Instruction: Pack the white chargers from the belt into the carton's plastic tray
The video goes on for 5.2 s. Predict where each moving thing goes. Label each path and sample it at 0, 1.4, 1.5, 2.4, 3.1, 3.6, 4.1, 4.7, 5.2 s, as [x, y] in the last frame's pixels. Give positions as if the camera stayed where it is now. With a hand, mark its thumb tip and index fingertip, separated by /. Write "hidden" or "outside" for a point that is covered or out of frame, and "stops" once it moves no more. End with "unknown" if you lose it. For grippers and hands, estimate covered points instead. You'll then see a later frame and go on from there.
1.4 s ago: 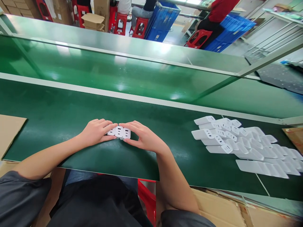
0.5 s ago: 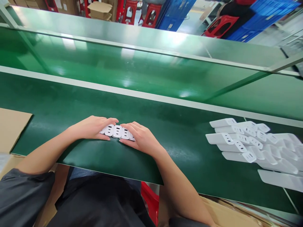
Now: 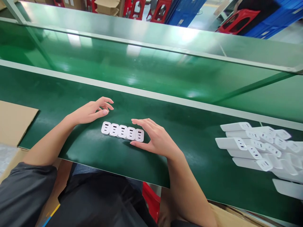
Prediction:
single white charger: [139, 135] [143, 137] [143, 136] [141, 137] [141, 137] [141, 138] [141, 134] [189, 108] [236, 125]
left hand: [108, 112]/[112, 105] [116, 128]/[117, 112] [121, 141]/[123, 118] [124, 138]/[129, 127] [125, 137]/[129, 126] [124, 137]/[129, 126] [123, 137]/[125, 123] [119, 138]/[125, 122] [119, 138]/[125, 120]
right hand: [131, 141]/[132, 122] [133, 141]/[130, 121] [133, 143]/[132, 122] [129, 137]/[131, 128] [128, 139]/[132, 128] [128, 139]/[131, 128] [130, 137]/[133, 126] [188, 112]/[197, 103] [222, 129]/[234, 116]

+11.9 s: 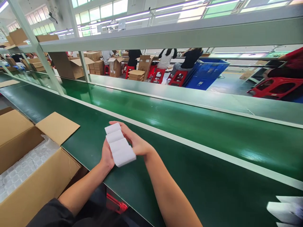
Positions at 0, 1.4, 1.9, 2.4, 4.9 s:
row of white chargers: [119, 144] [109, 152] outside outside hidden
right hand: [118, 152]/[109, 131] [129, 141]/[129, 135] unknown

